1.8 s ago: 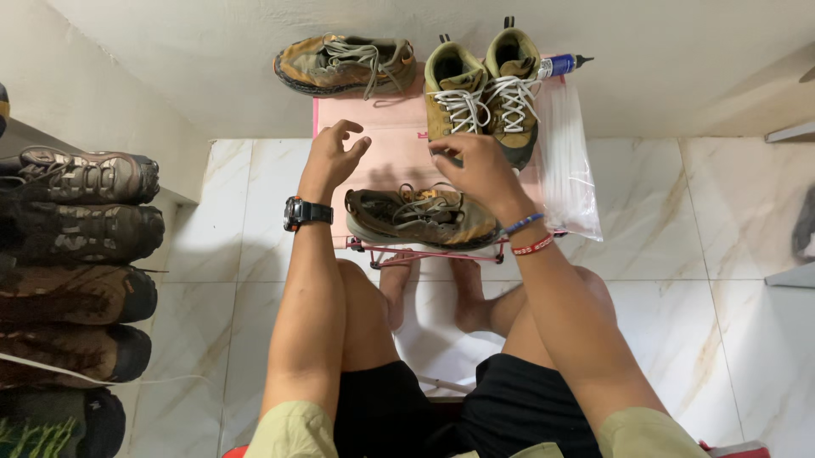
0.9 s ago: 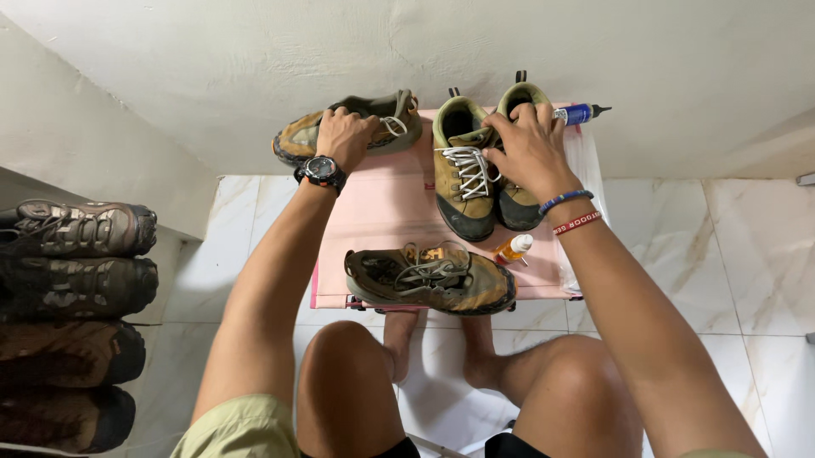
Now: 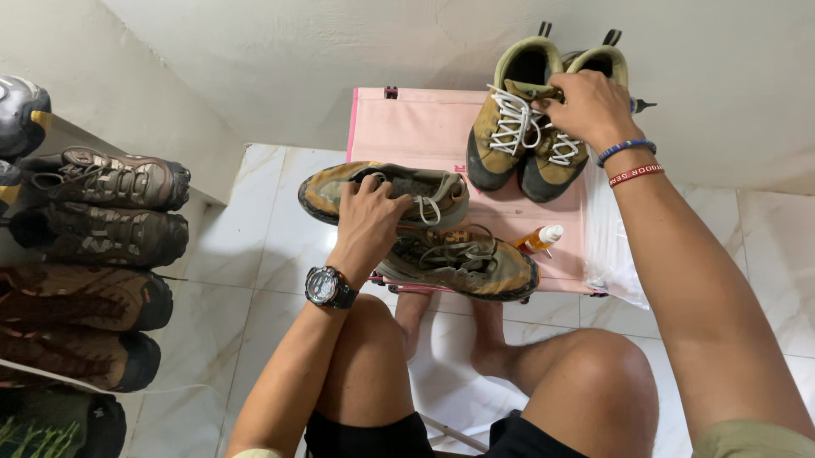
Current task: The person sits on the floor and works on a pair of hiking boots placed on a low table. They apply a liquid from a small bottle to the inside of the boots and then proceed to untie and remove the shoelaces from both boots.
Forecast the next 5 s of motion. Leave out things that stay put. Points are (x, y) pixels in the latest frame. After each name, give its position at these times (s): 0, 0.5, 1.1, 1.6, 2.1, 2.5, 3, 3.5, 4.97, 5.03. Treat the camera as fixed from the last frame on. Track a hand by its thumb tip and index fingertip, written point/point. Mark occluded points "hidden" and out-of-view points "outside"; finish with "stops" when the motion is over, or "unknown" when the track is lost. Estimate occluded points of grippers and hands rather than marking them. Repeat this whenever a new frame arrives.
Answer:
olive and orange trail shoe: (385, 196) (379, 205) (382, 202) (393, 204) (398, 196) (426, 207) (426, 218) (424, 208) (451, 250) (451, 250)
tan boot with white laces: (512, 117) (457, 77) (412, 60) (397, 72) (406, 80) stops
tan boot with white laces: (570, 129) (504, 117) (419, 119) (411, 127) stops
small orange spray bottle: (539, 240) (539, 240) (539, 240) (539, 240) (539, 240) (559, 229) (566, 236) (555, 244) (613, 220) (593, 222)
olive shoelace: (428, 207) (422, 221) (432, 226) (433, 214) (434, 188) (478, 203) (479, 210) (473, 204) (449, 218) (449, 218)
left hand: (383, 215)/(403, 210) (383, 226)/(400, 225) (393, 228)/(407, 229) (398, 223)/(409, 219) (409, 204)/(411, 197) (445, 207)/(450, 206) (439, 242)/(462, 207) (421, 240)/(425, 233) (523, 231)/(523, 218) (528, 235)/(528, 220)
right hand: (539, 104)/(559, 101) (485, 74)/(514, 100) (443, 64)/(447, 71) (426, 76)/(423, 69) (578, 250)/(562, 197) (552, 239)/(557, 212) (559, 241)/(559, 226) (539, 268)/(546, 256) (548, 237)/(565, 227) (533, 241)/(549, 229)

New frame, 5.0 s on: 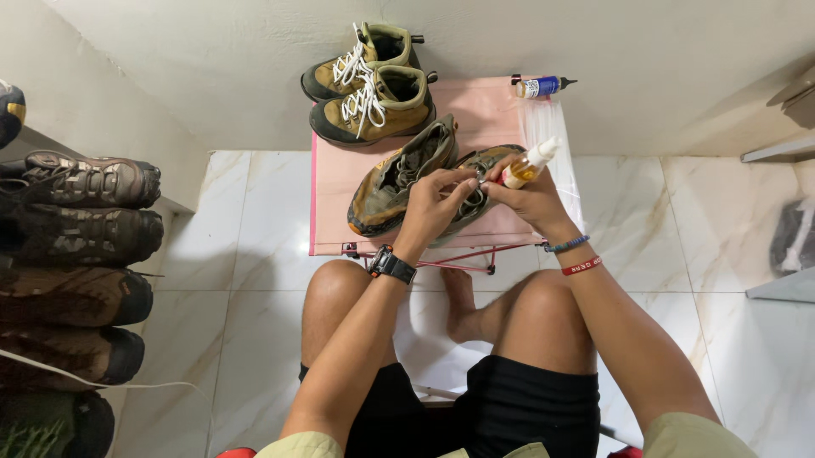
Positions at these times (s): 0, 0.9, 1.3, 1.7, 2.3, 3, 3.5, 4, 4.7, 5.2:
olive and orange trail shoe: (400, 178) (400, 178) (400, 178) (400, 178) (397, 176) (416, 173) (435, 164) (442, 168) (435, 172) (435, 172)
olive and orange trail shoe: (474, 188) (474, 188) (474, 188) (470, 192) (467, 195) (500, 174) (491, 175) stops
small orange spray bottle: (527, 167) (447, 166) (367, 154) (373, 163) (417, 170) (426, 172) (452, 178) (458, 172) (363, 160) (356, 194)
left hand: (473, 178)/(473, 168) (470, 171)/(451, 166) (392, 162)/(373, 169) (393, 173)/(382, 161) (420, 180)/(406, 182) (427, 177)/(418, 185) (454, 180)/(442, 182) (462, 176)/(449, 179) (383, 164)/(365, 161) (372, 201)/(355, 186)
right hand: (480, 188)/(492, 176) (433, 202)/(439, 189) (451, 181)/(448, 177) (465, 194)/(447, 180) (454, 192)/(464, 190) (525, 152)/(527, 141) (516, 150)/(521, 146) (507, 152)/(512, 147) (501, 149)/(499, 140) (481, 140)/(475, 129)

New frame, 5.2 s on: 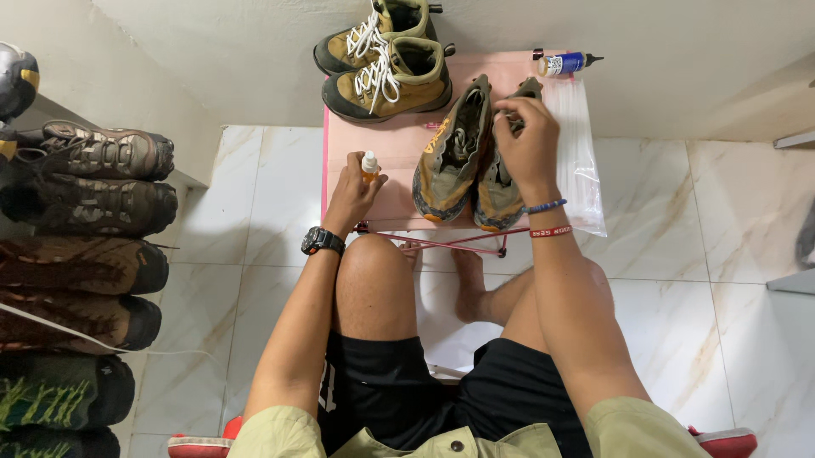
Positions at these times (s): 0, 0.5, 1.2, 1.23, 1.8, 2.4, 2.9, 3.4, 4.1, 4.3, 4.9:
olive shoelace: (456, 148) (456, 148) (456, 148) (456, 148) (456, 148) (456, 148) (456, 148) (456, 148) (493, 114) (527, 87) (539, 70)
left hand: (385, 178)/(368, 162) (376, 181)/(359, 159) (347, 195)/(355, 175) (346, 195)/(354, 176) (342, 193)/(345, 178) (373, 146)/(373, 126) (467, 170)/(475, 125) (483, 174)/(468, 141) (468, 145)/(471, 140) (473, 123)/(476, 120) (441, 96)/(448, 87)
right hand: (501, 116)/(495, 105) (374, 181)/(364, 152) (360, 177)/(357, 155) (360, 177)/(356, 155) (354, 184)/(346, 155) (446, 125)/(442, 105) (500, 147)/(518, 115) (495, 146)/(507, 146) (529, 115)/(538, 111) (523, 124)/(526, 116) (513, 136)/(507, 121)

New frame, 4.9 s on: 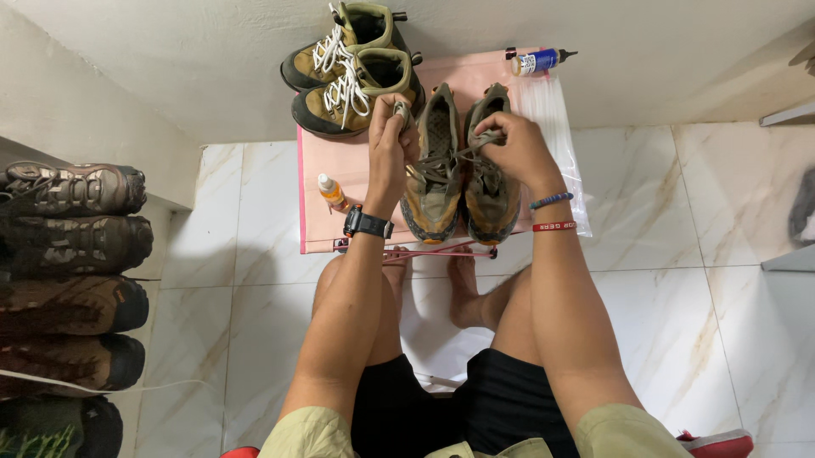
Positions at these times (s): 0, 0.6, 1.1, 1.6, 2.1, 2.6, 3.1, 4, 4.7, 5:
olive shoelace: (420, 146) (404, 139) (420, 165) (420, 165) (398, 159) (401, 151) (400, 148) (401, 149) (417, 147) (440, 158)
left hand: (401, 115)/(407, 105) (407, 108)/(407, 112) (432, 192)/(405, 165) (432, 190)/(405, 166) (394, 117)/(400, 111) (362, 111)/(384, 103) (359, 114)/(379, 104) (357, 118)/(377, 108) (398, 121)/(393, 115) (432, 132)/(442, 117)
right hand: (482, 146)/(474, 132) (479, 136)/(481, 115) (439, 151)/(441, 153) (441, 142)/(438, 144) (447, 145)/(436, 130) (425, 179)/(409, 155) (415, 182)/(418, 174) (426, 180)/(422, 177) (443, 161)/(439, 158) (450, 162)/(447, 160)

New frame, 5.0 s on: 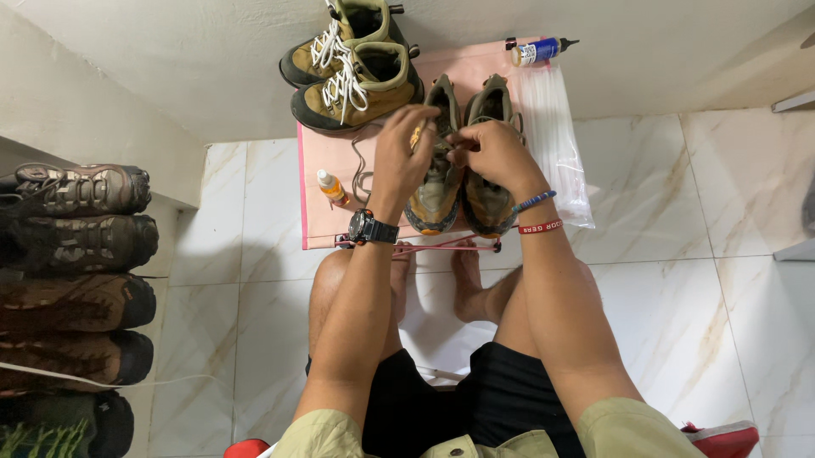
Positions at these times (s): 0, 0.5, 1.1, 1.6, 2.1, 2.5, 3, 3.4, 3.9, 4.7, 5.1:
left hand: (430, 124)/(440, 109) (441, 140)/(447, 140) (435, 142)/(446, 144) (435, 157)/(444, 159) (442, 156)/(443, 153) (437, 155)/(439, 154) (437, 159)/(444, 158) (428, 170)/(431, 162) (434, 155)/(437, 152) (403, 145)/(413, 142) (397, 133)/(406, 128)
right hand: (449, 154)/(446, 152) (450, 128)/(458, 113) (430, 130)/(430, 130) (432, 131)/(432, 138) (432, 139)/(429, 146) (429, 139)/(428, 148) (427, 136)/(427, 147) (434, 134)/(435, 141) (429, 139)/(427, 145) (456, 122)/(460, 113) (464, 120)/(469, 124)

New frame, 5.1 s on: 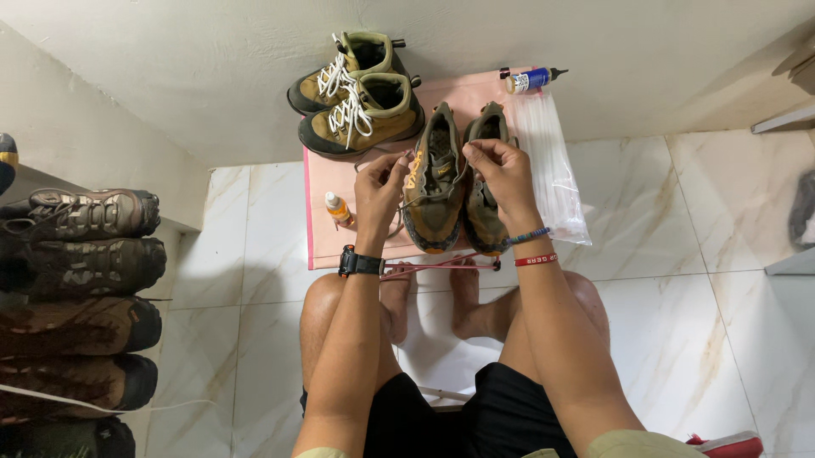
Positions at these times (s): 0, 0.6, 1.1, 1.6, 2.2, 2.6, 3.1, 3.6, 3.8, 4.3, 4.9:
olive shoelace: (436, 178) (432, 168) (438, 204) (430, 160) (427, 165) (422, 164) (455, 158) (439, 167) (433, 168) (451, 149) (513, 147)
left hand: (402, 159)/(409, 154) (405, 161)/(411, 154) (378, 148)/(385, 144) (429, 160)/(431, 151) (427, 165)/(428, 158) (425, 162)/(417, 147) (427, 168)/(434, 185) (430, 157)/(434, 172) (423, 155)/(427, 171) (424, 158)/(428, 178) (415, 161)/(415, 185)
right hand: (465, 147)/(469, 150) (456, 154)/(454, 153) (507, 126)/(503, 129) (429, 157)/(428, 159) (428, 163)/(430, 162) (424, 163)/(421, 163) (503, 119)/(493, 119) (443, 153)/(442, 155) (437, 161)/(433, 169) (492, 120)/(485, 125) (651, 123)/(644, 124)

